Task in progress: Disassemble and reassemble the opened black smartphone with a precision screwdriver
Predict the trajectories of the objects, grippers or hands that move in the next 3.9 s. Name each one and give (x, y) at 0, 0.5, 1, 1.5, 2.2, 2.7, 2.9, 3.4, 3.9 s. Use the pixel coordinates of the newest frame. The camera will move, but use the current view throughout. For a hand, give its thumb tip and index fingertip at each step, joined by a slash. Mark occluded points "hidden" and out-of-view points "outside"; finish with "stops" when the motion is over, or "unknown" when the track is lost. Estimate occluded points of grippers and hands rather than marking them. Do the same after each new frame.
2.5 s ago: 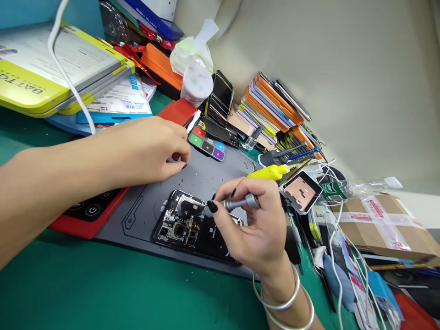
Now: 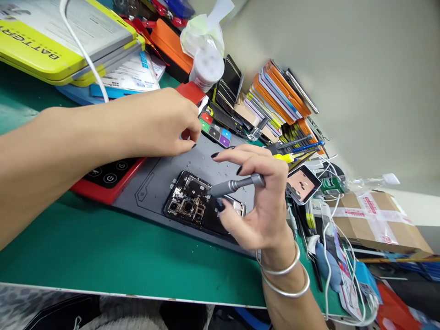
grey precision screwdriver: (232, 185) (233, 185) (235, 183) (251, 180) (237, 188) (241, 185) (245, 183) (250, 184) (242, 191)
left hand: (191, 132)/(189, 143) (188, 139)/(189, 146) (188, 140)/(188, 146) (195, 149)/(195, 156) (193, 147)/(193, 155) (193, 140)/(192, 153) (193, 146)/(191, 154) (206, 171)/(206, 180) (204, 173)/(204, 180)
right hand: (229, 200)/(240, 181) (231, 199)/(241, 182) (221, 188)/(242, 179) (233, 174)/(255, 174) (231, 199)/(239, 185) (234, 198)/(245, 177) (229, 181)/(252, 176) (232, 181)/(253, 180) (225, 184)/(245, 187)

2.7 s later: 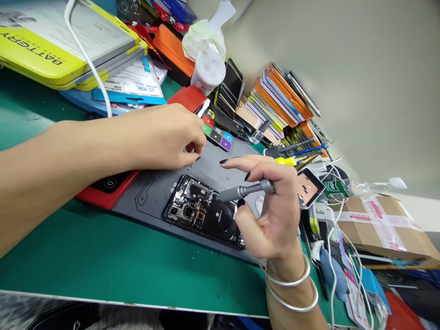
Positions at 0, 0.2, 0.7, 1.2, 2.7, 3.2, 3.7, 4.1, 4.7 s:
grey precision screwdriver: (242, 191) (246, 189) (251, 190) (243, 198) (243, 198) (245, 197) (245, 197) (260, 193) (290, 188)
opened black smartphone: (206, 211) (206, 211) (206, 211) (206, 211) (206, 217) (206, 215) (206, 215) (206, 215) (217, 217)
left hand: (194, 144)/(193, 157) (193, 151)/(192, 158) (206, 176)/(207, 185) (204, 178)/(204, 184) (212, 191)/(227, 163) (210, 160)/(200, 167) (208, 156)/(205, 166) (212, 172)/(211, 182) (218, 200)/(208, 210)
right hand: (235, 204)/(245, 184) (230, 187)/(253, 182) (233, 187)/(254, 186) (226, 189)/(246, 194) (240, 211)/(250, 196) (243, 212)/(252, 195) (237, 207)/(251, 192) (247, 189)/(269, 189) (272, 182)/(295, 185)

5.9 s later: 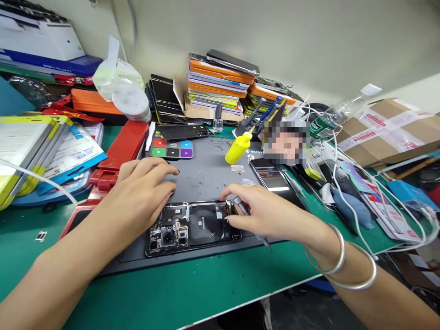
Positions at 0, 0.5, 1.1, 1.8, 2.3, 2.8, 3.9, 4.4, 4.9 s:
grey precision screwdriver: (243, 211) (249, 193) (277, 217) (277, 239) (261, 230) hidden (253, 249) (255, 250) (246, 236)
opened black smartphone: (193, 227) (192, 231) (207, 224) (212, 230) (226, 223) (204, 241) (204, 236) (209, 231) (209, 226)
black wireless charging coil sheet: (206, 224) (206, 224) (206, 224) (205, 232) (214, 228) (193, 241) (190, 228) (192, 227) (204, 225)
left hand: (172, 187)/(172, 196) (179, 199)/(185, 197) (224, 223)/(231, 201) (217, 228)/(213, 231) (236, 224)/(222, 226) (212, 217)/(215, 221) (216, 217)/(211, 216) (219, 209)/(202, 206) (189, 212)/(205, 187)
right hand: (230, 217)/(220, 205) (231, 190)/(232, 195) (257, 191)/(257, 194) (254, 215)/(245, 217) (255, 232)/(240, 227) (259, 250)/(242, 244) (256, 245)/(243, 246) (252, 247)/(238, 242) (229, 258)/(231, 240)

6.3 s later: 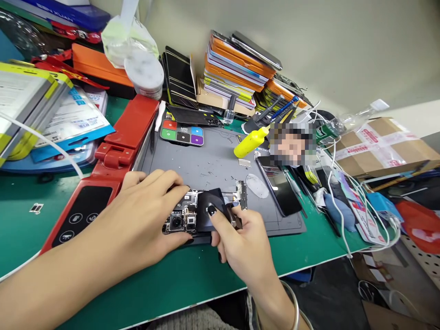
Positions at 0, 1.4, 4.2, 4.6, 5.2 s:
grey precision screwdriver: (232, 217) (235, 220) (246, 209) (237, 206) (224, 199)
black wireless charging coil sheet: (211, 210) (211, 211) hidden hidden (181, 221)
right hand: (209, 208)/(217, 234) (210, 210)/(221, 233) (247, 209)/(248, 212) (235, 204)/(234, 208) (221, 195)/(221, 202)

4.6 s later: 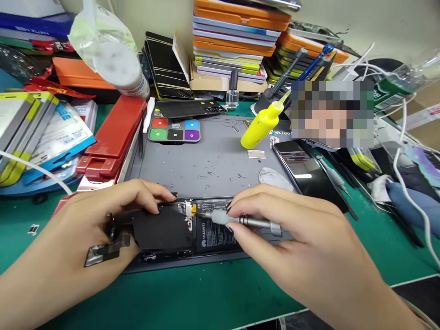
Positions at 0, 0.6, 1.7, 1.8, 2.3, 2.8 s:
grey precision screwdriver: (237, 220) (223, 208) (218, 190) (222, 193) (230, 211) (215, 217)
right hand: (236, 215)/(232, 223) (218, 203)/(218, 212) (223, 187)/(220, 184) (228, 190)/(224, 188) (227, 212)/(224, 211) (212, 219)/(228, 224)

